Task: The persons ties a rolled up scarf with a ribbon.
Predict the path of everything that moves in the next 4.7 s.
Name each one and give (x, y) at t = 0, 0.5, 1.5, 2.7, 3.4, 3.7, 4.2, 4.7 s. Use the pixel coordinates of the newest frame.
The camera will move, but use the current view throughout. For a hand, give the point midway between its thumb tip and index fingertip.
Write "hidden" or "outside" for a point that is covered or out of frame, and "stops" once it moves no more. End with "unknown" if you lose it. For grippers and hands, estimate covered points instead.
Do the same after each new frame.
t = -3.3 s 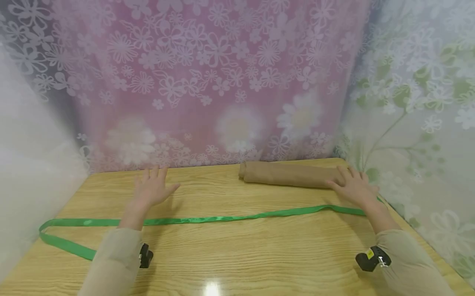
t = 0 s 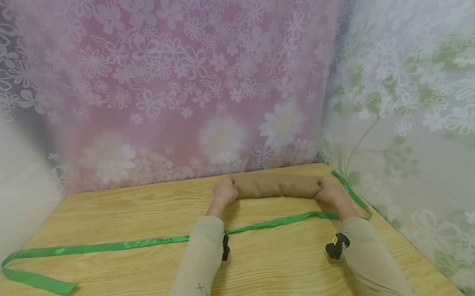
rolled tan scarf: (277, 185) (276, 186) (270, 189) (259, 185) (247, 189) (241, 193) (233, 199) (225, 205)
left hand: (239, 187) (239, 188) (234, 182) (222, 170) (211, 169) (207, 170) (202, 170) (200, 172)
right hand: (321, 189) (322, 185) (314, 177) (306, 171) (292, 175) (287, 179) (276, 187) (266, 197)

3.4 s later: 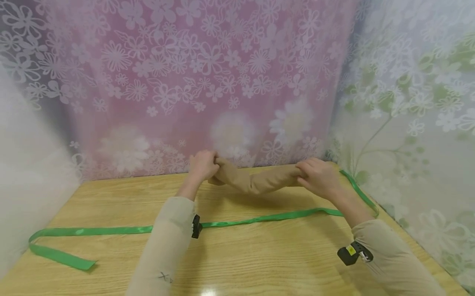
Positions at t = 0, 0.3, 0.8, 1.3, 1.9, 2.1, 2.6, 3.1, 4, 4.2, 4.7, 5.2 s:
rolled tan scarf: (256, 183) (251, 187) (243, 192) (235, 197) (230, 201) (231, 202) (230, 205) (228, 208) (225, 206) (224, 206) (223, 207) (226, 215)
left hand: (222, 163) (218, 163) (214, 163) (211, 165) (212, 165) (214, 164) (219, 167) (220, 167) (226, 169) (226, 172) (221, 175) (220, 177)
right hand: (302, 171) (296, 174) (286, 182) (276, 190) (268, 198) (268, 200) (262, 206) (255, 212) (240, 224) (238, 227) (227, 233) (225, 256)

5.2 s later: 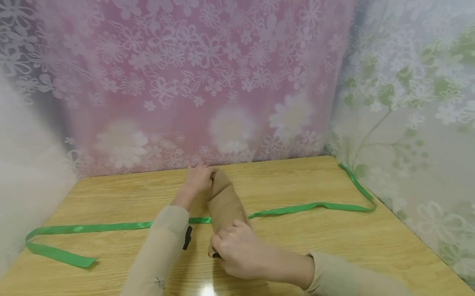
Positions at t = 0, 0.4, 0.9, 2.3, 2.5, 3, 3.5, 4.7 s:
left hand: (219, 172) (221, 173) (220, 176) (208, 185) (204, 187) (194, 208) (194, 220) (191, 214)
right hand: (228, 251) (228, 266) (231, 277) (236, 265) (243, 233) (271, 210) (276, 216) (276, 201)

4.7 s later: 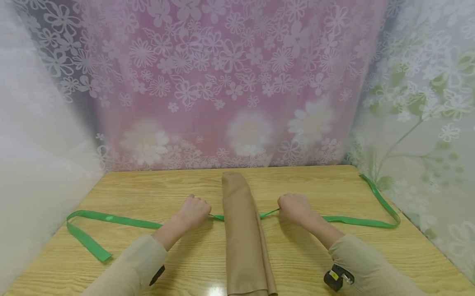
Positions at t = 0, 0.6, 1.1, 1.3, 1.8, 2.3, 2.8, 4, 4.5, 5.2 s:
left hand: (208, 214) (195, 208) (184, 205) (180, 204) (174, 205) (171, 204) (180, 187) (192, 175) (205, 176) (220, 174)
right hand: (292, 207) (302, 204) (317, 201) (323, 199) (329, 198) (324, 190) (323, 174) (307, 159) (293, 169) (280, 176)

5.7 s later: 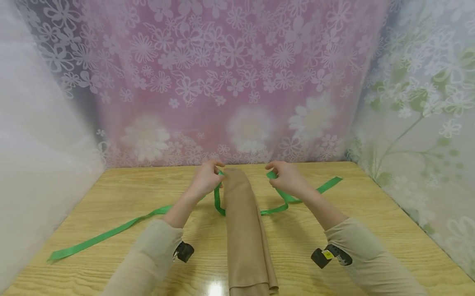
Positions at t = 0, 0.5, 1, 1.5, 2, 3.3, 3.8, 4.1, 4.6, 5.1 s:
green satin ribbon: (222, 212) (222, 211) (222, 210) (247, 191) (244, 190) (250, 186) (247, 184) (247, 186) (245, 192) (245, 194)
left hand: (229, 172) (234, 176) (239, 175) (248, 172) (254, 170) (254, 175) (247, 181) (246, 180) (237, 178) (220, 184)
right hand: (273, 176) (265, 188) (256, 187) (252, 182) (251, 180) (253, 177) (258, 176) (264, 177) (274, 179) (281, 179)

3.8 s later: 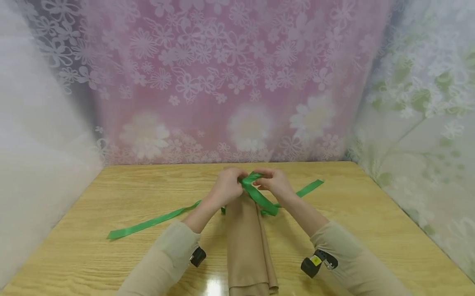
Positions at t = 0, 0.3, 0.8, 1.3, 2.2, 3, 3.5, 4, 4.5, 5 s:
green satin ribbon: (248, 183) (248, 185) (246, 191) (245, 193) (244, 195) (244, 196) stops
left hand: (248, 180) (247, 179) (238, 177) (221, 182) (204, 186) (190, 185) (181, 185) (165, 186) (155, 188) (146, 190)
right hand: (259, 175) (265, 176) (275, 179) (282, 178) (299, 181) (316, 178) (324, 178) (332, 177) (343, 178) (352, 177)

